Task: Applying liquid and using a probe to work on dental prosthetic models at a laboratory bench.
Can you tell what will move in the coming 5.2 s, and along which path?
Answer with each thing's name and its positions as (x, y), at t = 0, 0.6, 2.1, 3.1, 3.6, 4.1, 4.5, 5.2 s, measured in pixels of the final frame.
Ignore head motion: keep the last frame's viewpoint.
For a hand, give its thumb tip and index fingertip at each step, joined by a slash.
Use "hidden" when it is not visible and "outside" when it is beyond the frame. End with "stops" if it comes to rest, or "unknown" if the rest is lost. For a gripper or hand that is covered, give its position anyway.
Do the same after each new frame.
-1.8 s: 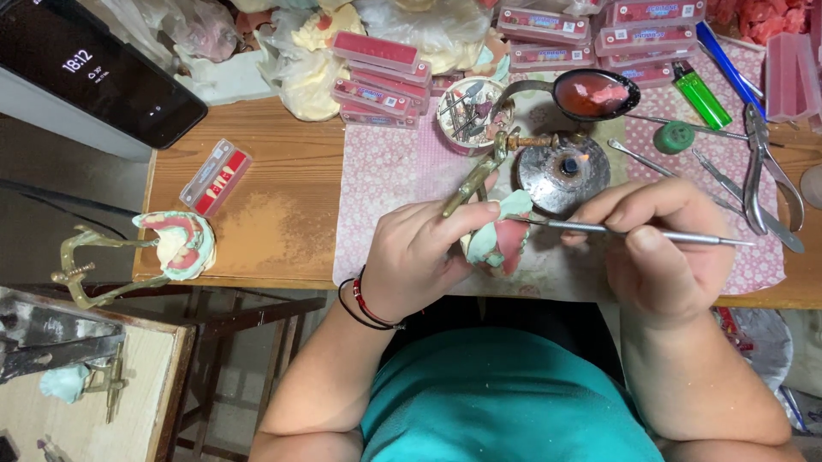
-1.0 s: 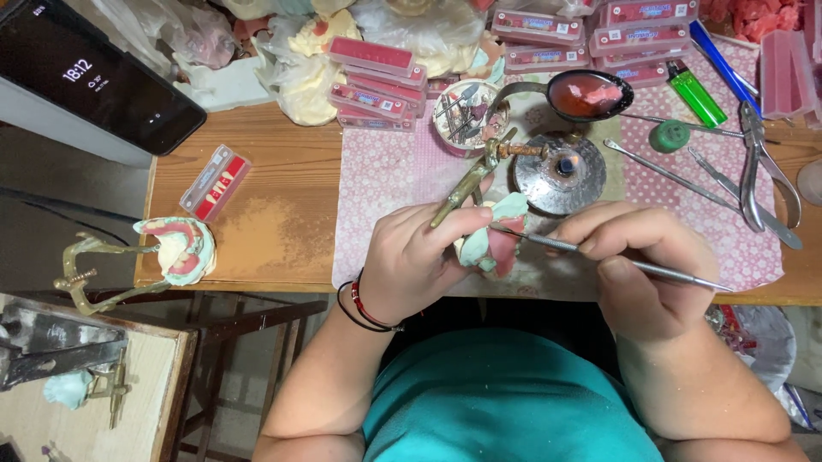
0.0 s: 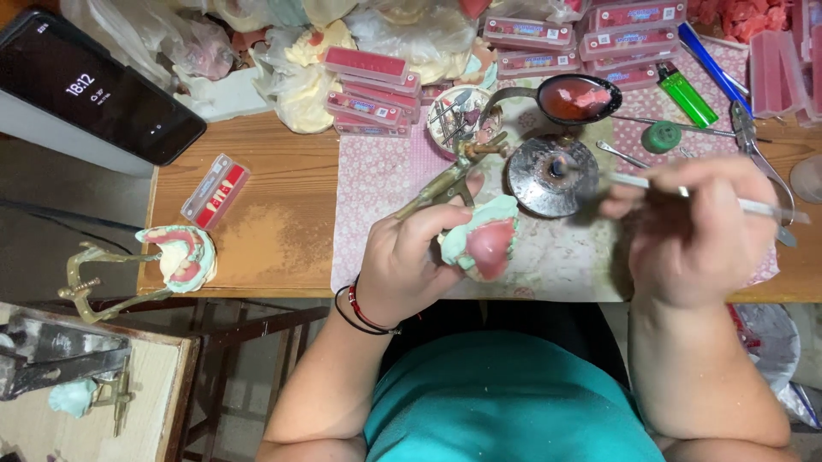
double-ended metal wax carving probe: (700, 196) (662, 174) (681, 195) (564, 280) (569, 280) (570, 276) (568, 282) (568, 283)
left hand: (481, 251)/(461, 213) (482, 250)/(455, 219) (460, 237)/(466, 208) (453, 229)/(482, 200) (458, 231)/(482, 201) (460, 228)/(484, 200) stops
right hand: (699, 181)/(659, 185) (677, 153)/(649, 159) (654, 187)/(648, 181) (563, 280)/(530, 263) (564, 276)/(534, 263) (567, 270)/(536, 259) (557, 272)/(530, 260) (557, 278)/(528, 262)

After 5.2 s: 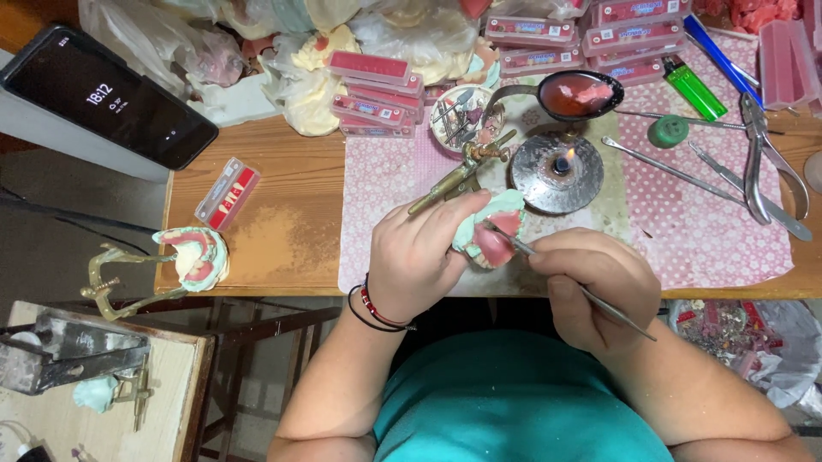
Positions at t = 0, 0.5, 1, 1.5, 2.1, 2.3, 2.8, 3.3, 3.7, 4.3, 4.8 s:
upper denture model on brass articulator arm: (489, 227) (490, 228) (487, 226) (470, 221) (387, 192) (321, 215) outside outside outside outside (111, 424)
lower denture model on brass articulator frame: (190, 261) (190, 261) (190, 261) (190, 261) (190, 261) (190, 261) (190, 261) (190, 261) (190, 261) (234, 259) (361, 367)
double-ended metal wax carving probe: (570, 281) (594, 278) (667, 246) (712, 170) (642, 195) (631, 187) (650, 191) stops
left hand: (466, 223)/(487, 197) (451, 245)/(485, 198) (460, 234)/(480, 198) (459, 230)/(460, 193) (425, 206)/(368, 171) (372, 230)/(301, 198) outside (144, 452)/outside outside outside (168, 409)/(138, 406)
right hand: (559, 276)/(530, 260) (584, 272)/(561, 258) (651, 229)/(628, 223) (704, 160)/(680, 149) (657, 198)/(638, 193) (652, 218)/(629, 206) (343, 292)/(384, 187) (277, 354)/(263, 340) (118, 256)/(81, 198) (164, 264)/(162, 255) (309, 310)/(318, 308)

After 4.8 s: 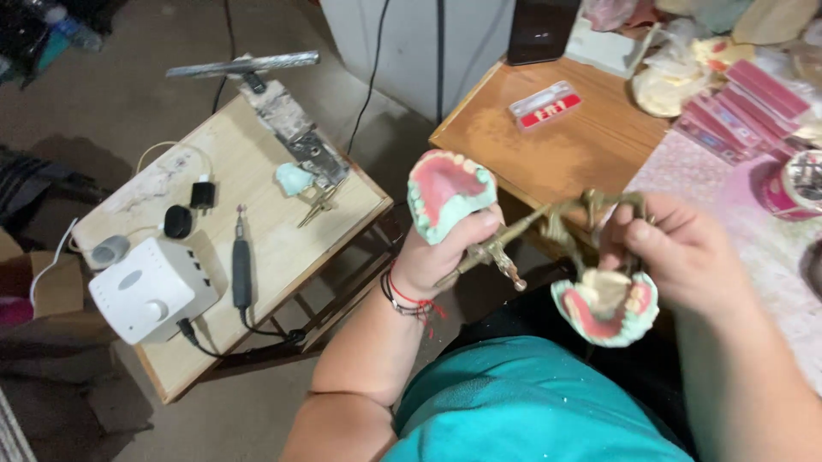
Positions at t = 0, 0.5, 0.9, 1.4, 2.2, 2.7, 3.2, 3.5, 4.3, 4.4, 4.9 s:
upper denture model on brass articulator arm: (451, 198) (576, 235) (589, 226) (549, 219) (662, 246) (791, 280) outside outside (777, 277) (769, 279) (737, 281)
lower denture model on brass articulator frame: (605, 302) (651, 346) (658, 356) (668, 279) (643, 198) stops
left hand: (497, 218)/(483, 199) (624, 278)/(626, 258) (639, 258)/(637, 252) (594, 253)/(588, 210) (666, 298)/(678, 278) (794, 330)/(791, 331) outside (800, 322)/outside (753, 318)/(753, 317) (747, 319)/(747, 316) (740, 326)/(748, 296)
right hand: (630, 227)/(617, 232) (683, 257)/(647, 275) (678, 268)/(647, 292) (750, 225)/(720, 240) outside outside (821, 392)/outside outside outside outside outside

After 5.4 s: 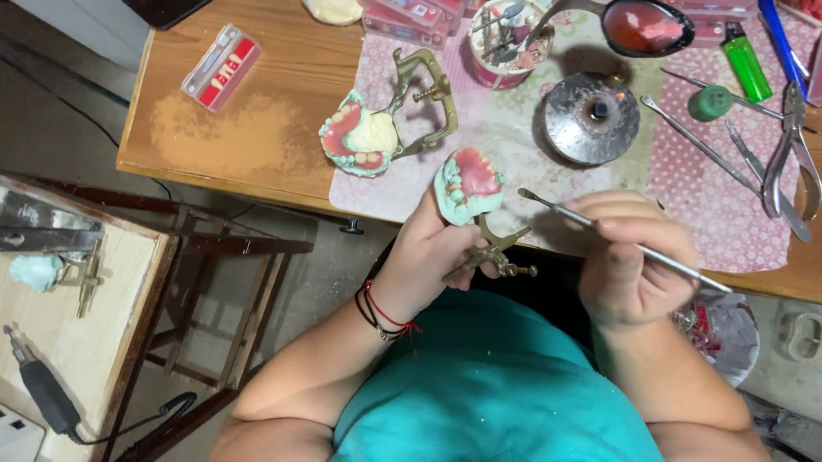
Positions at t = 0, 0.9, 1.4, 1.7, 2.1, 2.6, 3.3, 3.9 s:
double-ended metal wax carving probe: (624, 240) (573, 227) (572, 223) (569, 222) (560, 222) (558, 223) (770, 144) (752, 108)
right hand: (618, 247)/(605, 229) (557, 231)/(559, 215) (557, 227)/(558, 212) (555, 225)/(552, 212) (549, 225)/(542, 210) (548, 226)/(539, 214) (751, 118)/(748, 123) (747, 121)/(743, 102)

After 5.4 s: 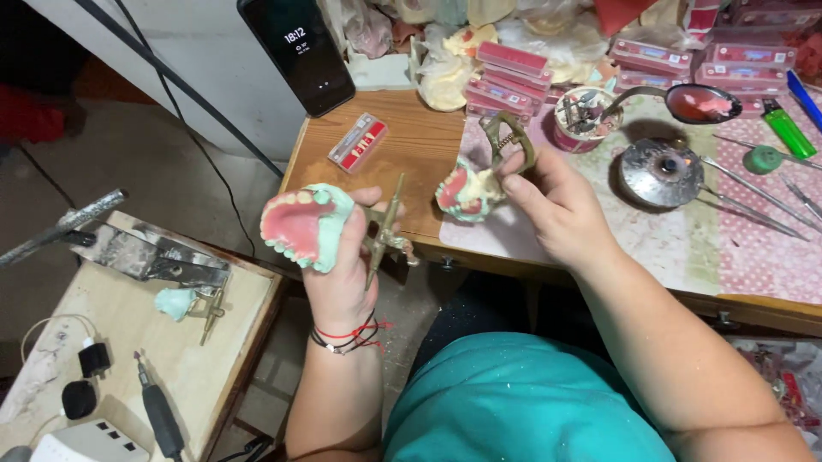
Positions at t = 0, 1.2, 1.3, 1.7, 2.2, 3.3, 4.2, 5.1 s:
upper denture model on brass articulator arm: (311, 227) (426, 214) (434, 227) (448, 235) (367, 187) (467, 221) (488, 204) (435, 144)
lower denture model on brass articulator frame: (471, 189) (502, 305) (511, 308) (513, 307) (481, 264) (486, 258) (497, 241) (426, 170)
left hand: (357, 213)/(355, 194) (472, 233)/(459, 204) (469, 234)/(465, 209) (466, 247)/(471, 205) (400, 186)/(386, 171) (439, 202)/(475, 179) (488, 277)/(478, 163) (425, 196)/(426, 128)
right hand: (507, 181)/(503, 169) (535, 202)/(466, 210) (532, 201)/(472, 226) (523, 202)/(469, 228) (513, 321)/(471, 236) (504, 285)/(487, 219) (513, 269)/(505, 201) (563, 252)/(567, 220)

